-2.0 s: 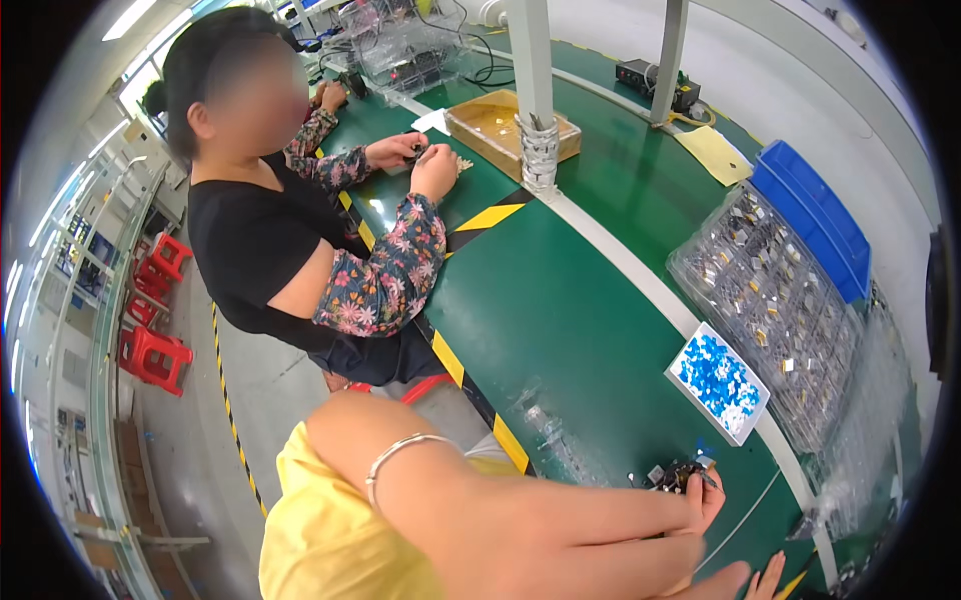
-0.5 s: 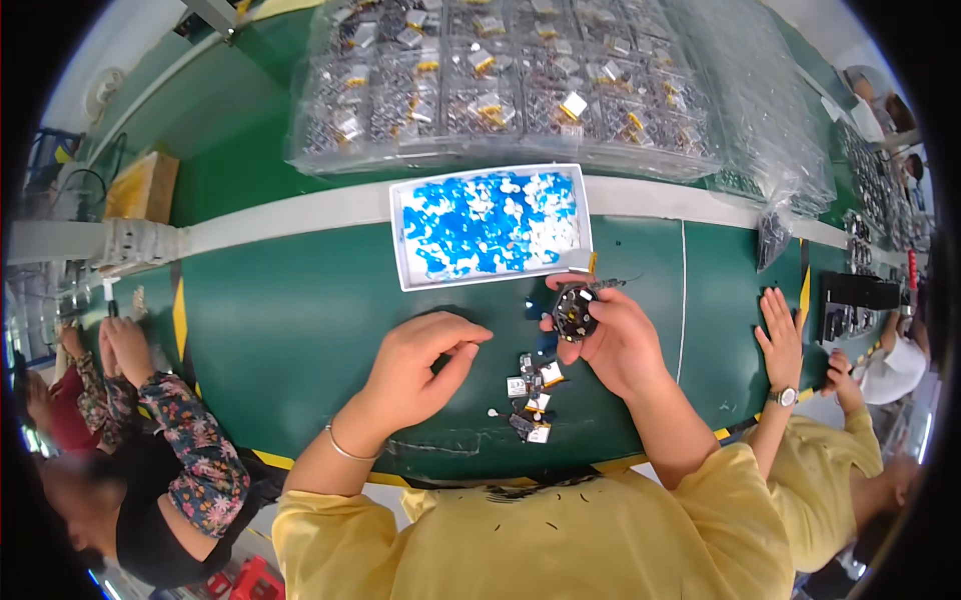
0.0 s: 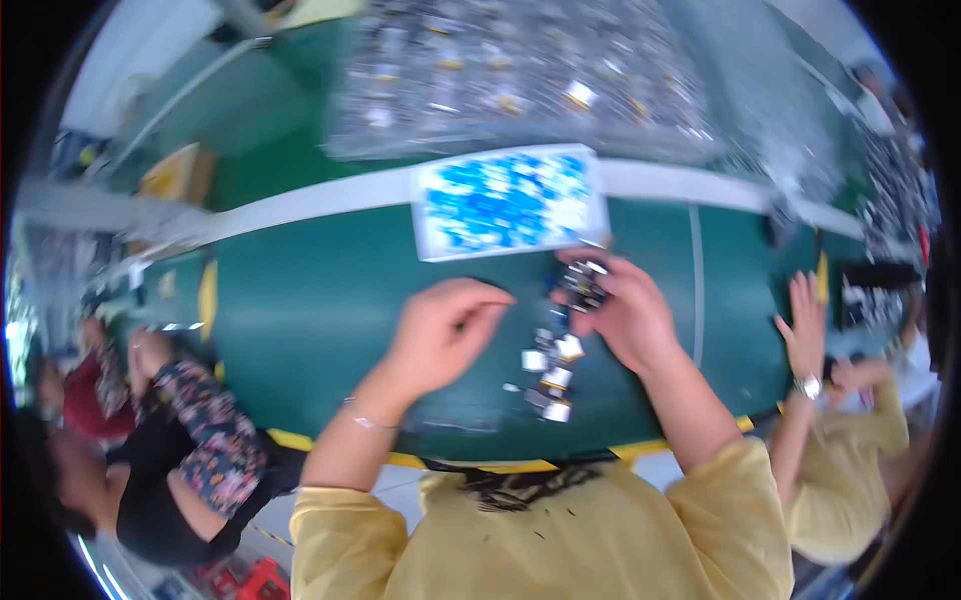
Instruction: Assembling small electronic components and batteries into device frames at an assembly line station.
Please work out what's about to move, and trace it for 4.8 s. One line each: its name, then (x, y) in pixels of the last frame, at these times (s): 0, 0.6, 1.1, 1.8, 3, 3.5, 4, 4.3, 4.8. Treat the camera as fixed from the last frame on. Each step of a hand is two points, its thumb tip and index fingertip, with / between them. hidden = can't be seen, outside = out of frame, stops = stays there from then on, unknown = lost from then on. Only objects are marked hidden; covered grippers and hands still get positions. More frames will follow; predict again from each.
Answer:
black watch case with wired board and battery: (584, 285) (631, 266) (651, 265) (668, 243) hidden hidden hidden hidden hidden
round black watch case: hidden hidden hidden hidden (298, 297) (348, 295) (403, 306) (447, 314) (447, 314)
left hand: (494, 311)/(506, 304) (528, 296)/(529, 291) (530, 281)/(534, 276) (531, 270)/(536, 268) (490, 325)/(486, 303) (347, 314)/(344, 302) (505, 293)/(486, 295) (547, 340)/(553, 330) (541, 335)/(547, 327)
right hand: (609, 275)/(571, 256) (642, 248)/(622, 250) (654, 246)/(646, 235) (685, 233)/(661, 203) (692, 280)/(695, 281) (588, 332)/(583, 313) (556, 400)/(561, 386) (585, 341)/(596, 343) (568, 321)/(563, 305)

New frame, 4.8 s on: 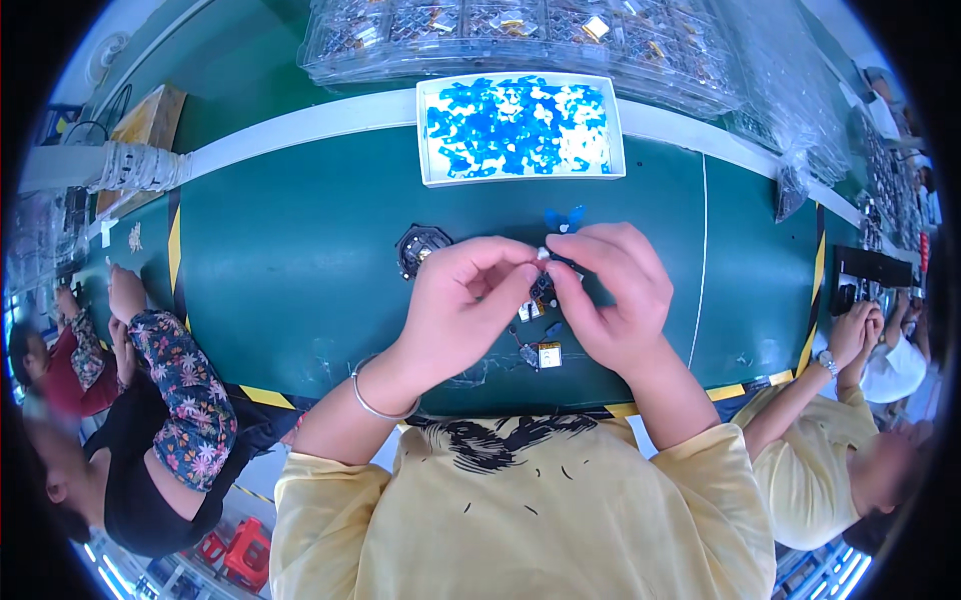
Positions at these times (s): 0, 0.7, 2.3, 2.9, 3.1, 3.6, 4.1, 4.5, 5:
round black watch case: (423, 250) (423, 250) (519, 262) (528, 262) (527, 260) (526, 268) (525, 268) (525, 265) (533, 267)
small circuit board with wired battery: (544, 273) (546, 279) (588, 294) (588, 290) (587, 287) (587, 280) (586, 279) (575, 273) (580, 258)
left hand: (530, 275)/(537, 266) (536, 284)/(537, 276) (516, 262)/(525, 241) (526, 263)/(538, 233) (518, 270)/(536, 234) (518, 270)/(539, 233) (521, 271)/(544, 238) (519, 276)/(544, 238) (527, 272)/(547, 236)
right hand: (562, 260)/(559, 241) (558, 269)/(559, 263) (567, 279)/(576, 272) (560, 270)/(571, 268) (556, 269)/(567, 263) (556, 269)/(566, 263) (553, 272)/(566, 261) (549, 269)/(562, 264) (541, 269)/(532, 234)

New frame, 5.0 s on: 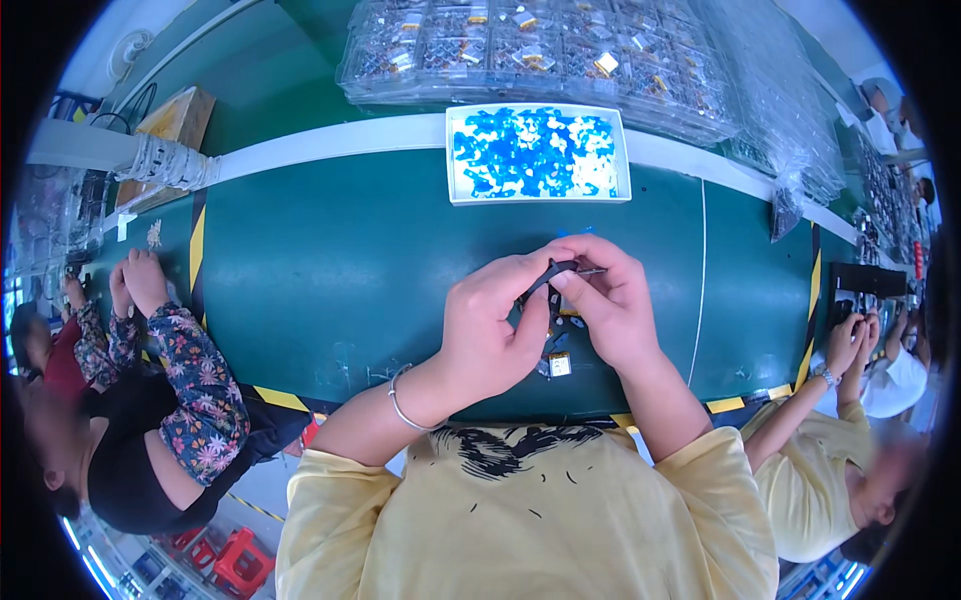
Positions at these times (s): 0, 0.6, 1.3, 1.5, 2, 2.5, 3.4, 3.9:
round black watch case: (547, 279) (516, 281) (540, 275) (553, 278) (559, 274) (555, 271) (560, 268) (530, 298)
small circuit board with wired battery: (587, 273) (564, 260) (583, 265) (595, 260) (586, 246) (573, 243) (579, 235) (549, 258)
left hand: (540, 285)/(559, 252) (512, 261)/(538, 252) (534, 287)/(548, 248) (547, 298)/(561, 250) (546, 297)/(558, 248) (549, 290)/(554, 232) (551, 282)/(558, 238) (527, 259)/(535, 257)
right hand: (552, 282)/(545, 250) (562, 287)/(550, 247) (547, 285)/(543, 243) (558, 282)/(558, 242) (558, 276)/(561, 240) (551, 277)/(553, 238) (561, 268)/(554, 238) (583, 274)/(569, 256)

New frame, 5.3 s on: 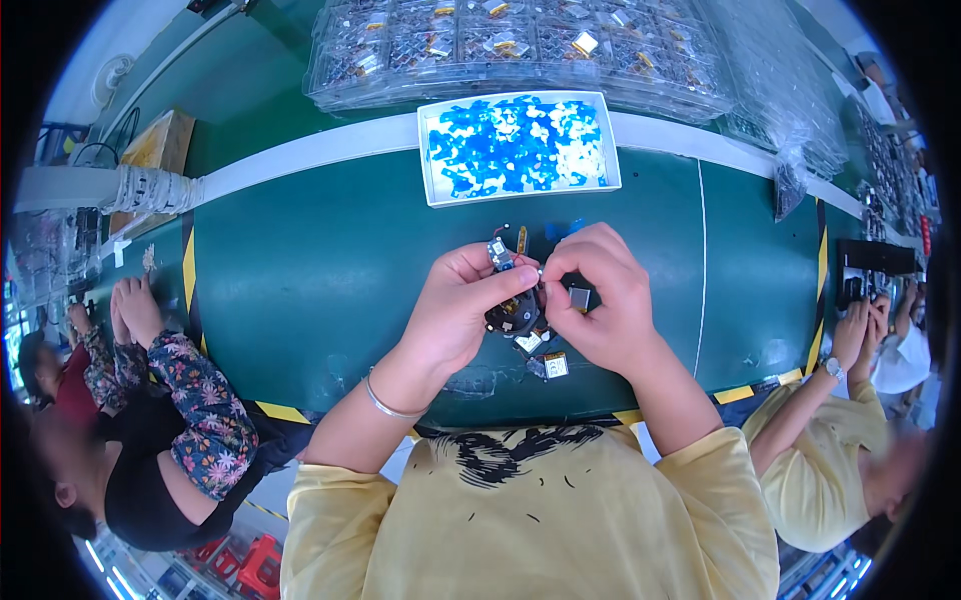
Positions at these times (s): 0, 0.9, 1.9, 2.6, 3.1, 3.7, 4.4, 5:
round black watch case: (510, 307) (515, 291) (509, 291) (529, 289) (553, 290) (750, 240) (766, 256) (766, 256)
small circuit board with wired battery: (503, 253) (530, 240) (535, 250) (550, 266) (582, 272) (761, 215) (777, 227) (777, 227)
small circuit board with wired battery: (529, 342) (529, 342) (529, 342) (529, 342) (529, 342) (543, 340) (534, 310) (545, 297)
left hand: (524, 270)/(527, 259) (520, 276)/(534, 244) (532, 302)/(543, 247) (530, 289)/(542, 236) (551, 296)/(561, 245) (523, 328)/(537, 315) (524, 300)/(532, 294) (532, 302)/(543, 288)
right hand: (556, 284)/(557, 276) (572, 262)/(574, 252) (556, 280)/(553, 273) (542, 283)/(535, 254) (555, 279)/(543, 252) (755, 227)/(767, 220) (554, 305)/(542, 294) (552, 287)/(550, 266)

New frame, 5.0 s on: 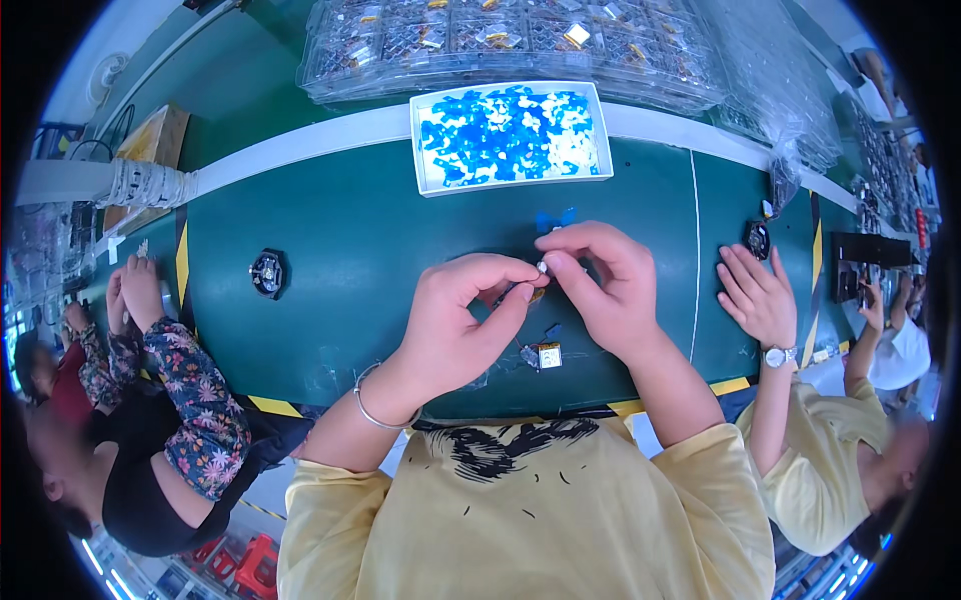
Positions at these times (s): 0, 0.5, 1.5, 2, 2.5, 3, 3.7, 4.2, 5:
round black watch case: (269, 273) (269, 273) (269, 273) (269, 273) (269, 273) (264, 273) (508, 247) (505, 253) (505, 259)
small circuit board with wired battery: (538, 285) (545, 277) (530, 265) (508, 263) (548, 272) (569, 233) (572, 246) (557, 260) (557, 267)
left hand: (524, 290)/(536, 276) (522, 294)/(534, 276) (512, 275)/(528, 257) (497, 266)/(508, 244) (531, 280)/(519, 197) (265, 273)/(243, 249) (508, 240)/(520, 210) (507, 252)/(523, 218) (514, 260)/(527, 235)
right hand: (545, 275)/(543, 254) (595, 182)/(587, 169) (539, 250)/(539, 242) (516, 286)/(506, 243) (543, 269)/(526, 238) (569, 238)/(582, 162) (565, 256)/(561, 242) (543, 272)/(539, 259) (545, 268)/(550, 260)

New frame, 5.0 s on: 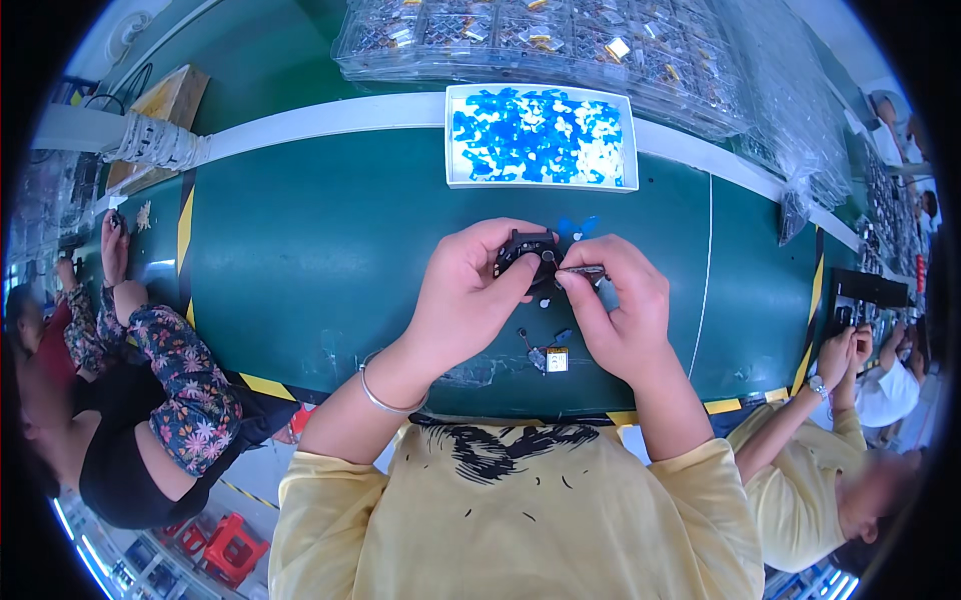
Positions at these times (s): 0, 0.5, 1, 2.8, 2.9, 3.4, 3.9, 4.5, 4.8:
round black watch case: (527, 259) (530, 267) (536, 266) (529, 269) (529, 274) (524, 282) (519, 291) (520, 286) (536, 277)
small circuit board with wired battery: (581, 273) (581, 268) (591, 255) (574, 236) (574, 240) (539, 228) (519, 235) (526, 230) (567, 242)
right hand: (567, 272)/(573, 265) (564, 268)/(571, 258) (556, 262)/(568, 242) (597, 262)/(597, 241) (607, 249)/(601, 238) (575, 269)/(574, 251) (579, 248)/(582, 242) (564, 273)/(564, 262) (572, 275)/(577, 264)

